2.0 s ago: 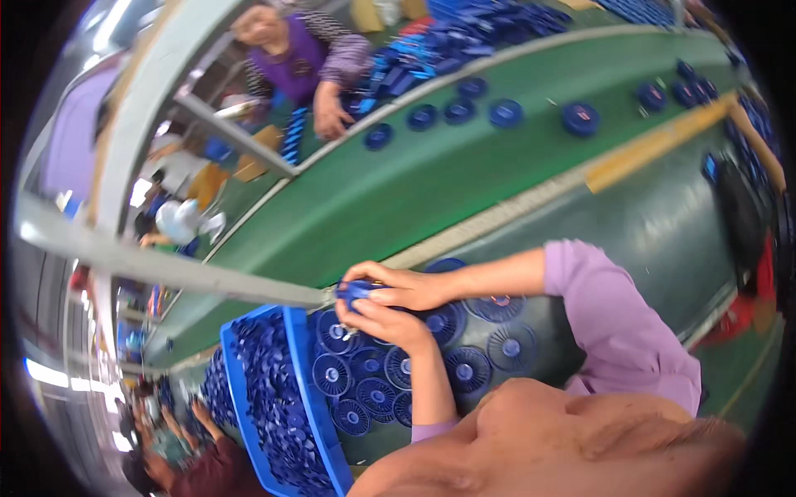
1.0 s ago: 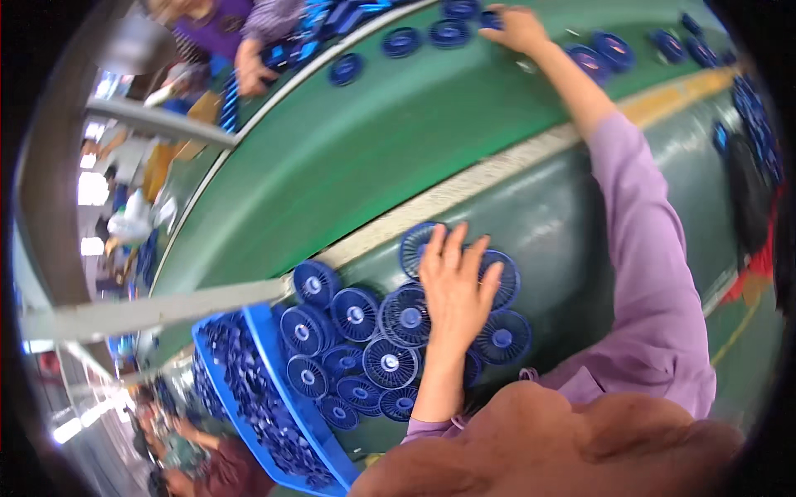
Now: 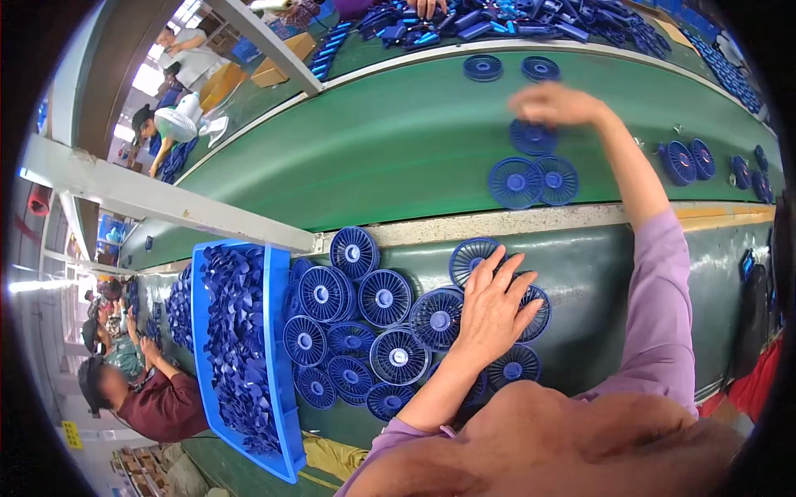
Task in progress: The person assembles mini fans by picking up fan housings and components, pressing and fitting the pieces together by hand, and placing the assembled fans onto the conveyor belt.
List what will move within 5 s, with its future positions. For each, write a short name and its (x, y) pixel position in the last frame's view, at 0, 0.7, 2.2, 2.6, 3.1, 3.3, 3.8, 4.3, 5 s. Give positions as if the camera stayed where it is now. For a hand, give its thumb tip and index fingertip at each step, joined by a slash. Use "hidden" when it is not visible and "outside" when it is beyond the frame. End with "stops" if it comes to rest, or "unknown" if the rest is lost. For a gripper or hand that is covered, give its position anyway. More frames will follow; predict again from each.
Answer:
round blue fan grille: (483, 67) (517, 133) (462, 224) (462, 224) (462, 224) (452, 223) (602, 255) (575, 247) (568, 253)
round blue fan grille: (540, 68) (571, 125) (504, 259) (545, 250) (524, 254) (517, 256) (496, 260) stops
left hand: (539, 302)/(535, 275) (540, 296)/(533, 267) (508, 261)/(490, 232) (539, 259)/(532, 251) (516, 255)/(506, 237) (509, 259)/(498, 238) (517, 303)/(526, 294) outside outside
right hand: (525, 114)/(515, 97) (526, 139)/(525, 121) (521, 219)/(527, 224) (575, 219)/(575, 198) (488, 213)/(471, 181) (473, 226)/(460, 198) (601, 255)/(608, 234) (562, 245)/(571, 224) (563, 254)/(571, 233)

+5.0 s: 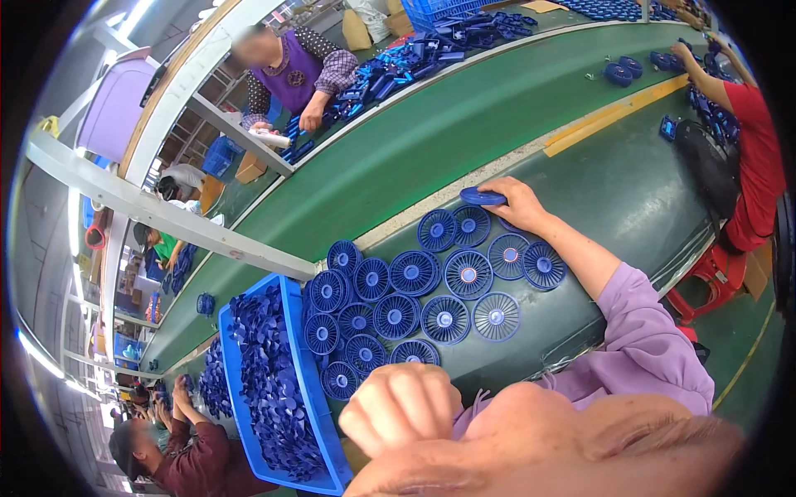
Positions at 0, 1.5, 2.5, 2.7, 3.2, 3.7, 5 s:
left hand: (376, 464)/(385, 458) (433, 444)/(455, 418) (485, 412)/(551, 415) (477, 423)/(535, 434) (494, 380)/(586, 362) (495, 390)/(606, 333) (479, 363)/(570, 387)

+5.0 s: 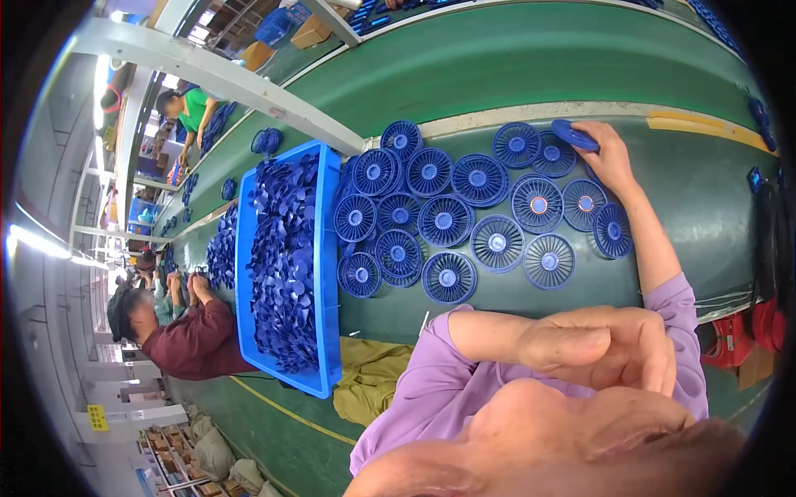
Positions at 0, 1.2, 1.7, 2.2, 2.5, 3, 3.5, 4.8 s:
round blue fan grille: (575, 135) (557, 137) (554, 134) (559, 132) (560, 132) (564, 139) (571, 143) (566, 138)
left hand: (593, 338)/(650, 397) (640, 305)/(647, 305) (629, 349)/(647, 313) (634, 343)/(639, 331) (613, 331)/(615, 323) (614, 326)/(622, 317) (616, 332)/(624, 322) (618, 324)/(622, 317)
right hand: (578, 145)/(577, 125) (563, 147)/(566, 131) (556, 145)/(561, 128) (562, 143)/(564, 125) (566, 143)/(567, 125) (569, 149)/(570, 129) (576, 155)/(575, 132) (571, 149)/(571, 129)

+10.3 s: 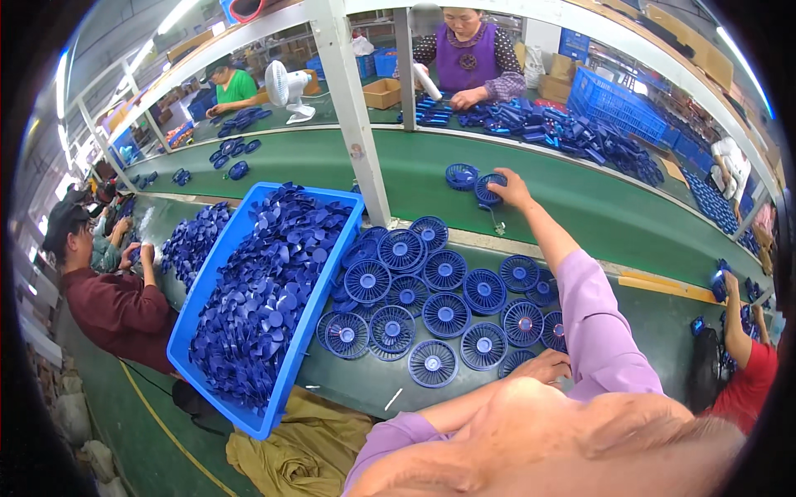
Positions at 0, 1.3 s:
blue fan head with wire: (489, 191) (398, 197)
left hand: (557, 389)/(566, 374) (559, 372)/(563, 367)
right hand: (487, 186)/(494, 168) (502, 188)/(516, 172)

